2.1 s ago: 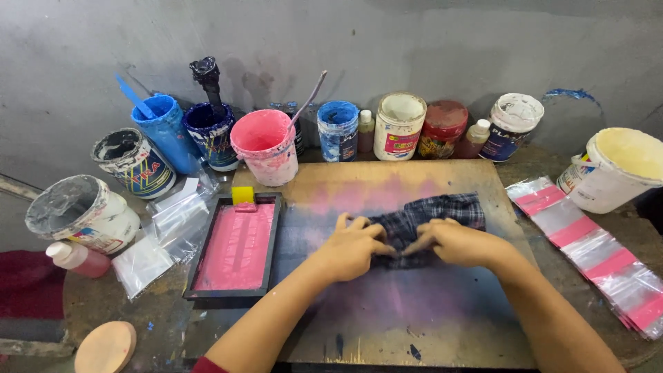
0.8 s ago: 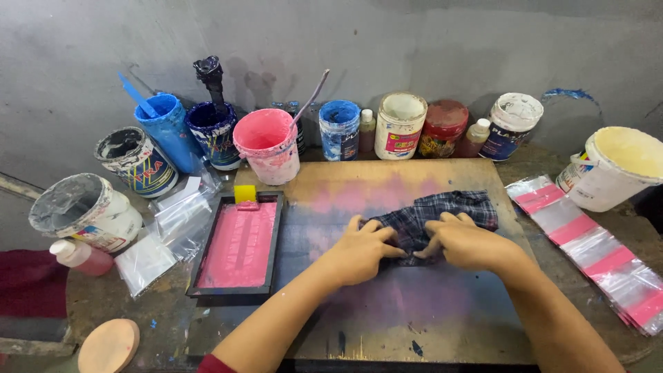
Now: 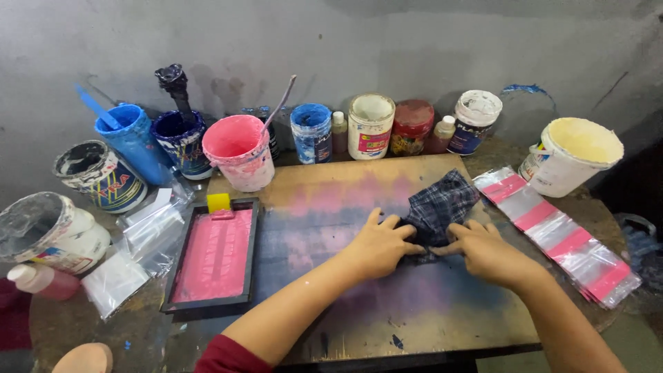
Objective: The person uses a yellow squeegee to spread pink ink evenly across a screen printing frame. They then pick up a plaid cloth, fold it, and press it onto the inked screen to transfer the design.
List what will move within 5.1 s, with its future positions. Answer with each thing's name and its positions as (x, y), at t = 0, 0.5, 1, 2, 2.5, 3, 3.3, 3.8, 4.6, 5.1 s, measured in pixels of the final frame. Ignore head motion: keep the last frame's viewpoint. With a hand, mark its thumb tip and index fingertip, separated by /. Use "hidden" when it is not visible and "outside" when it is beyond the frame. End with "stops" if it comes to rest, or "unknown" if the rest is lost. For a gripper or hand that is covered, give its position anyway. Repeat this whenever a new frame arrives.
dark plaid cloth: (435, 210) (434, 210) (433, 213) (431, 199) (432, 208) (415, 166) (413, 167) (423, 236) (359, 172) (357, 172)
left hand: (397, 251)/(416, 251) (400, 252)/(419, 254) (397, 254)/(409, 257) (393, 232)/(407, 230) (393, 244)/(410, 242) (386, 190)/(394, 188) (389, 194)/(395, 192) (392, 291)/(400, 289) (332, 203)/(337, 196) (322, 204)/(336, 194)
right hand: (467, 249)/(440, 259) (461, 264)/(428, 252) (460, 264)/(432, 264) (451, 237)/(429, 236) (452, 248)/(431, 249) (430, 195)/(416, 192) (428, 201)/(412, 195) (451, 296)/(414, 284) (360, 199)/(339, 195) (364, 201)/(337, 192)

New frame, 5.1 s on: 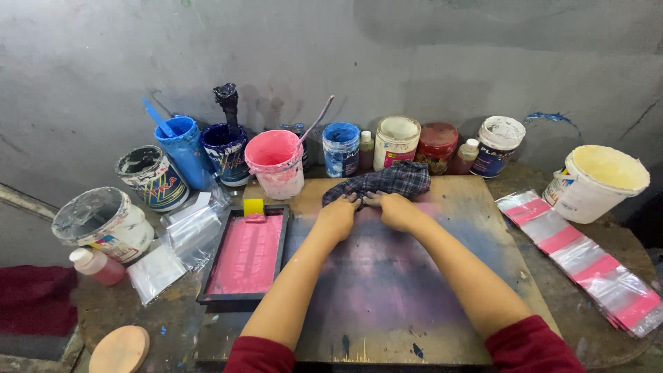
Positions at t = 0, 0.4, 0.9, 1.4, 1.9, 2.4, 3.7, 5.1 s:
dark plaid cloth: (381, 183) (380, 199) (369, 254) (351, 224) (351, 192) (353, 206) (390, 192) (431, 219)
left hand: (347, 211)/(360, 203) (339, 242)/(359, 227) (337, 298)/(342, 290) (323, 252)/(323, 234) (324, 208)/(323, 197) (331, 231)/(323, 218) (387, 215)/(364, 192) (430, 234)/(423, 205)
right hand: (387, 210)/(362, 201) (393, 240)/(363, 226) (370, 303)/(355, 295) (342, 253)/(326, 247) (347, 211)/(333, 214) (363, 230)/(336, 228) (380, 218)/(369, 203) (435, 231)/(429, 207)

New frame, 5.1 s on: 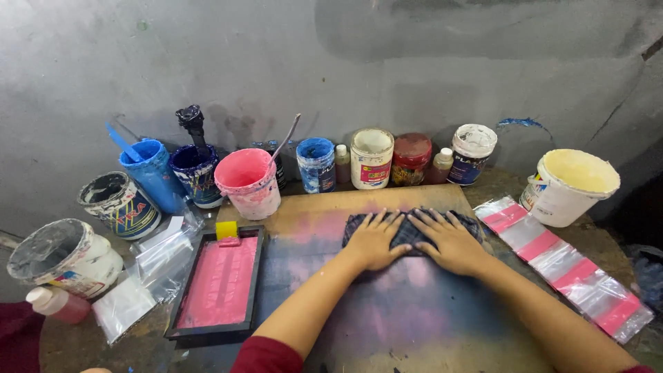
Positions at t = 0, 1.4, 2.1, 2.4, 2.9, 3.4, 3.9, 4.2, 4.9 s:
dark plaid cloth: (411, 232) (371, 308) (323, 234) (322, 220) (320, 240) (339, 293) (367, 258) (377, 227) (381, 210)
left hand: (411, 247)/(403, 217) (357, 338)/(361, 295) (317, 243)/(304, 222) (314, 223)/(300, 208) (313, 249)/(297, 231) (333, 311)/(317, 276) (363, 275)/(351, 246) (373, 239)/(362, 216) (382, 221)/(367, 199)
right hand: (416, 244)/(409, 219) (384, 369)/(365, 314) (323, 251)/(314, 240) (319, 228)/(314, 219) (321, 252)/(315, 243) (350, 323)/(330, 297) (377, 282)/(365, 267) (384, 243)/(375, 233) (382, 229)/(376, 215)

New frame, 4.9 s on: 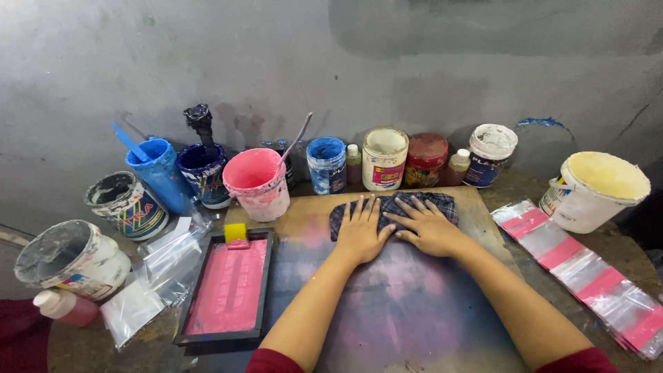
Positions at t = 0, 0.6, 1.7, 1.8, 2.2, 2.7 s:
dark plaid cloth: (394, 213) (418, 211) (391, 228) (414, 209) (444, 206) (347, 280)
left hand: (394, 225)/(379, 201) (415, 245)/(398, 215) (330, 181)/(347, 184) (325, 178)/(343, 182) (314, 170)/(334, 172) (362, 193)/(370, 204)
right hand: (395, 233)/(388, 218) (431, 226)/(415, 213) (381, 259)/(364, 242) (400, 233)/(385, 217) (418, 216)/(411, 202) (334, 329)/(307, 316)

